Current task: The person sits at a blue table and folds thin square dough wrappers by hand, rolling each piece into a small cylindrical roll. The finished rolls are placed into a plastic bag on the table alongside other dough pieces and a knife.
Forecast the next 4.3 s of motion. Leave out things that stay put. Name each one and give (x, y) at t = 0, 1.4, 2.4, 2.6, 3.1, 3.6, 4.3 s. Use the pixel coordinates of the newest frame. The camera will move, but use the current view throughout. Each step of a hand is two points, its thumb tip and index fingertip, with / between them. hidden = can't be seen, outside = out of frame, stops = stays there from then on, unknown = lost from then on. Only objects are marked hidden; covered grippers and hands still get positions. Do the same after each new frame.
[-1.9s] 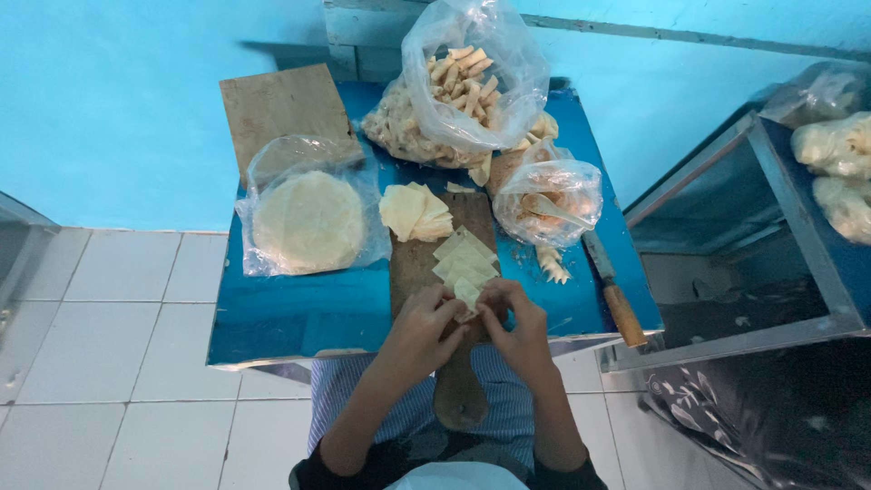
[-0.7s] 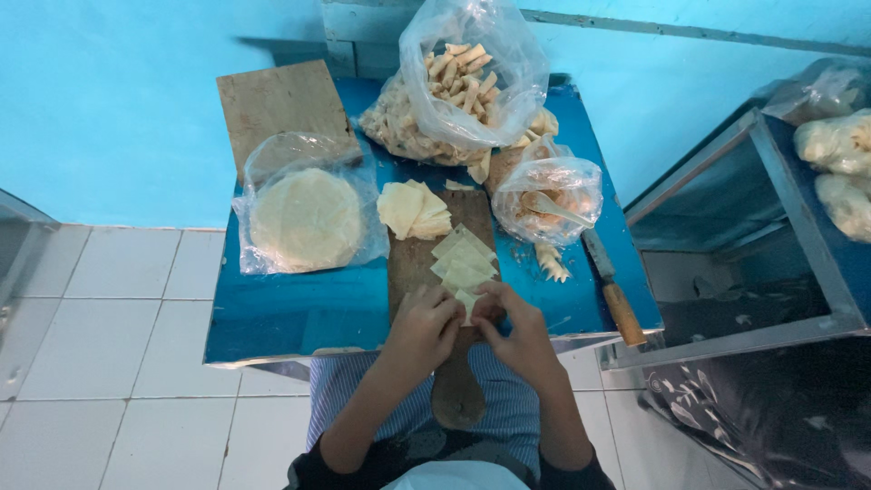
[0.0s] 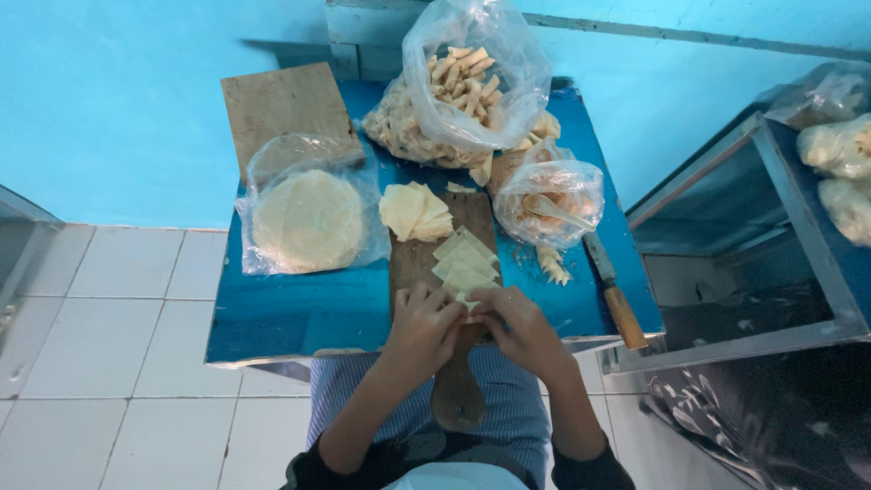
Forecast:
left hand: (457, 323)/(459, 316) (457, 313)/(457, 301) (469, 303)/(457, 269) (460, 305)/(449, 264) (446, 286)/(436, 259) (449, 288)/(437, 260) (447, 302)/(432, 285)
right hand: (480, 320)/(474, 295) (479, 318)/(466, 290) (482, 302)/(487, 259) (485, 305)/(481, 257) (558, 166)/(585, 123) (554, 222)/(568, 198) (581, 203)/(593, 189)

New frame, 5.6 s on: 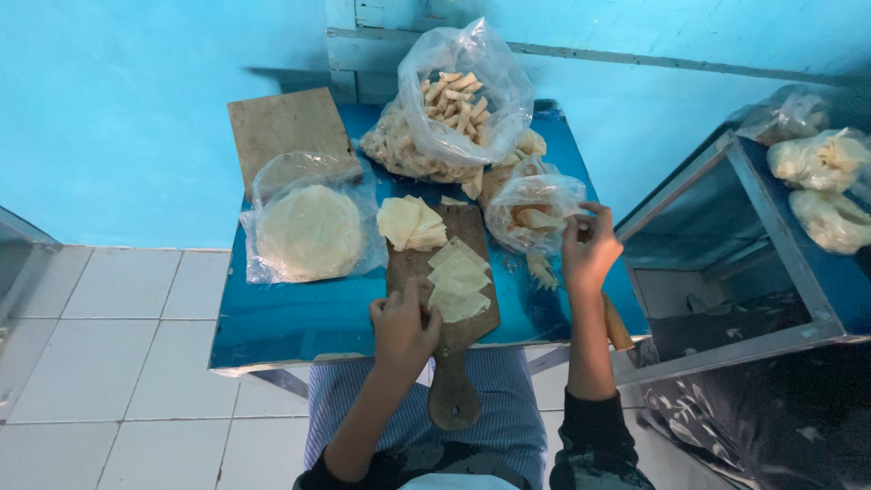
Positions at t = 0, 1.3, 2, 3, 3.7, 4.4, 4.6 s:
white plastic spoon: (550, 220) (470, 311) (535, 226) stops
left hand: (435, 309)/(429, 288) (433, 308)/(425, 289) (437, 311)/(436, 291) (446, 314)/(442, 308) (453, 317)/(451, 305) (450, 321)/(451, 307) (447, 328)/(448, 311)
right hand: (572, 218)/(582, 205) (503, 331)/(513, 323) (538, 257)/(564, 229) (474, 311)/(490, 273) (464, 321)/(475, 282) (469, 320)/(468, 297) (467, 317)/(469, 300)

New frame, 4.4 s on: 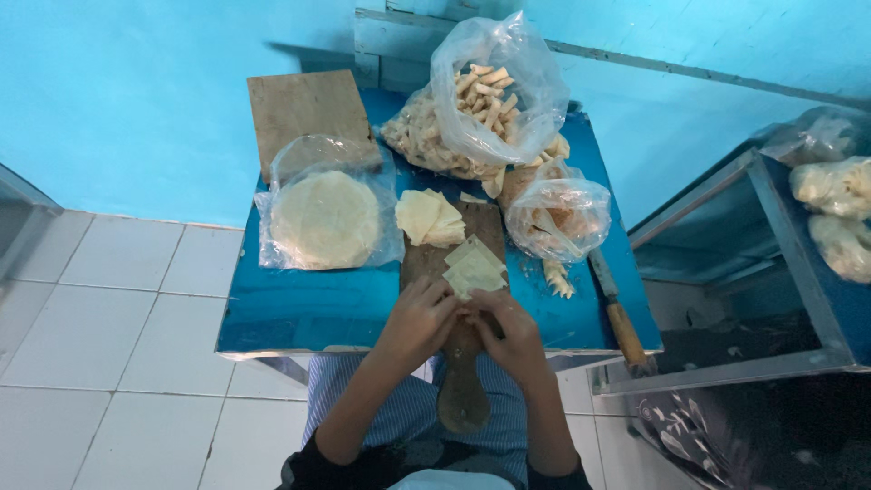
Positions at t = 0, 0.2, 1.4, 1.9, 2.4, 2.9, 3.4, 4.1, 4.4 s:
left hand: (455, 318)/(457, 305) (452, 326)/(455, 308) (455, 323)/(452, 316) (449, 331)/(456, 318) (445, 326)/(453, 321) (447, 319)/(450, 309) (446, 316)/(450, 301) (455, 311)/(441, 271) (468, 316)/(449, 273)
right hand: (474, 319)/(476, 296) (473, 315)/(476, 299) (470, 331)/(472, 308) (474, 322)/(469, 297) (470, 323)/(470, 301) (476, 320)/(477, 300) (472, 315)/(468, 300) (468, 303)/(485, 266) (473, 320)/(481, 274)

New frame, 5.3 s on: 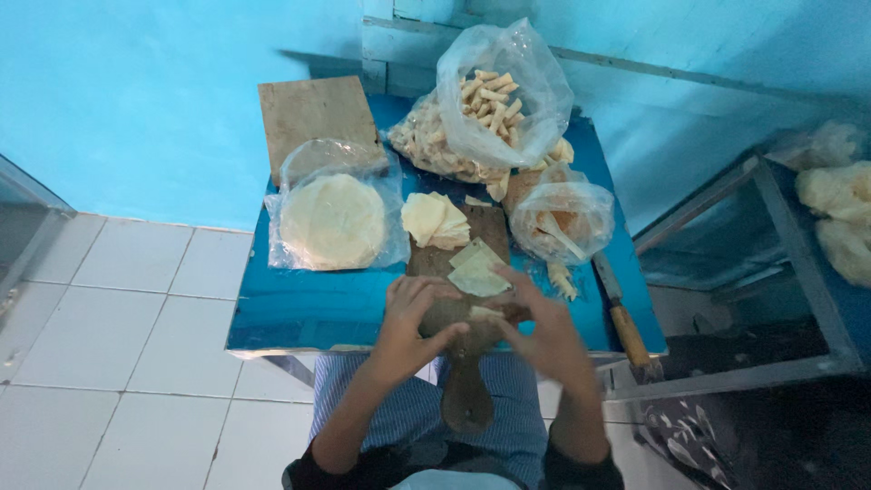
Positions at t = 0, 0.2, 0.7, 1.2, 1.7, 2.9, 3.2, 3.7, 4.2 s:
white plastic spoon: (557, 233) (554, 230) (549, 226) (556, 225) (558, 225) (494, 271) (493, 277) (552, 232) (552, 232)
left hand: (464, 330)/(456, 296) (459, 318)/(450, 291) (450, 295)/(441, 270) (469, 260)/(466, 247) (457, 261)/(449, 249) (461, 269)/(458, 253) (463, 268)/(464, 255) (472, 278)/(473, 267) (475, 281)/(475, 277)
right hand: (495, 326)/(498, 272) (525, 231)/(539, 181) (568, 233)/(574, 220) (578, 224)/(587, 211) (568, 213)/(584, 198) (526, 279)/(539, 270) (526, 293)/(527, 290) (560, 258)/(590, 237) (504, 282)/(510, 255)

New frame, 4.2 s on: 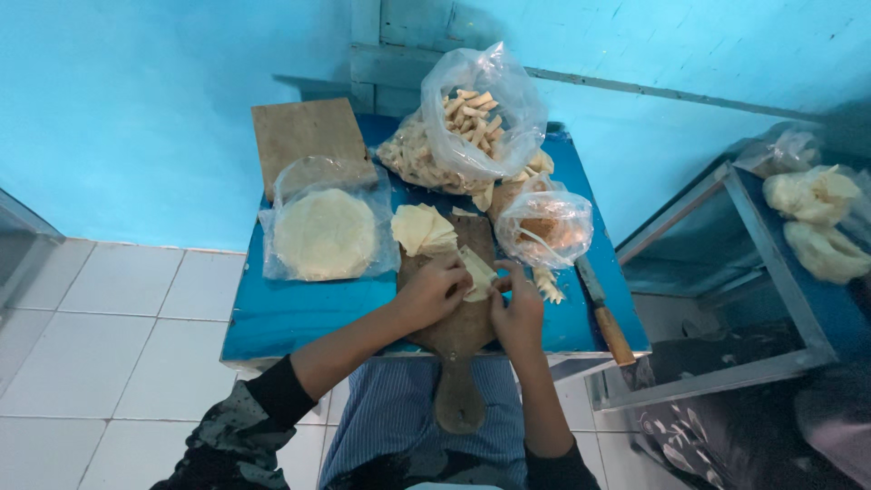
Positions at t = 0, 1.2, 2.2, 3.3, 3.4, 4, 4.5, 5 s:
thin dough wrapper: (478, 286) (475, 275) (470, 277) (463, 270) (462, 270) (464, 265) (459, 257) (463, 256)
left hand: (465, 292)/(465, 287) (463, 292)/(465, 286) (457, 290)/(458, 285) (450, 286)/(453, 282) (451, 286)/(452, 282) (452, 282)/(453, 271) (450, 267)/(454, 249) (461, 265)/(449, 225)
right hand: (494, 291)/(499, 265) (475, 294)/(486, 262) (478, 294)/(473, 269) (475, 290)/(467, 256) (474, 290)/(466, 257) (472, 283)/(463, 246) (475, 281)/(463, 242) (474, 265)/(498, 222)

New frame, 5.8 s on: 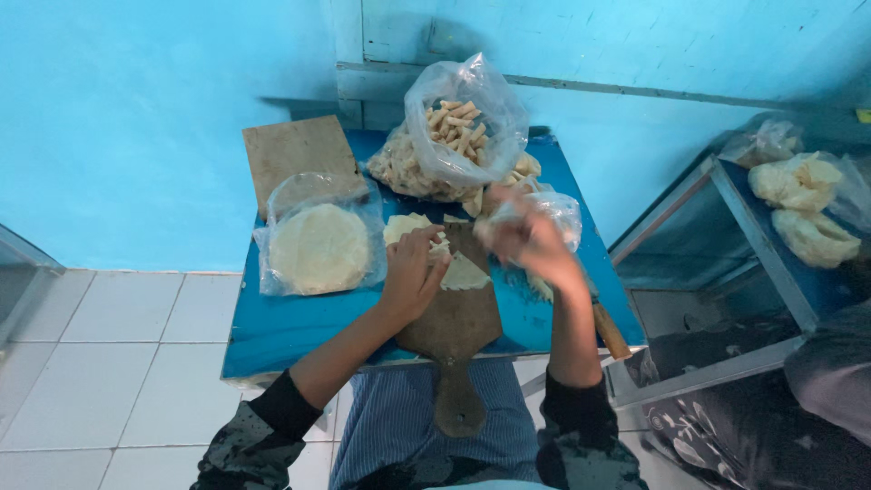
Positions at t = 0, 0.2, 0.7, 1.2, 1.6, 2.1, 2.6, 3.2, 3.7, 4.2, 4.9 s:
white plastic spoon: (527, 238) (528, 237) (528, 235) (536, 232) (546, 239) (483, 271) (475, 273) (551, 237) (530, 243) stops
left hand: (447, 257)/(441, 229) (448, 260)/(442, 231) (452, 264)/(448, 240) (454, 271)/(447, 262) (448, 286)/(432, 265) (444, 277)/(435, 261) (448, 273)/(442, 258) (453, 273)/(455, 264) (459, 284)/(458, 278) stops
right hand: (486, 241)/(492, 187) (526, 171)/(586, 119) (544, 228)/(550, 214) (552, 225)/(566, 210) (580, 237)/(596, 224) (507, 275)/(524, 258) (496, 288)/(504, 283) (571, 254)/(586, 244) (485, 285)/(489, 259) (470, 286)/(478, 249) (469, 287)/(471, 256)

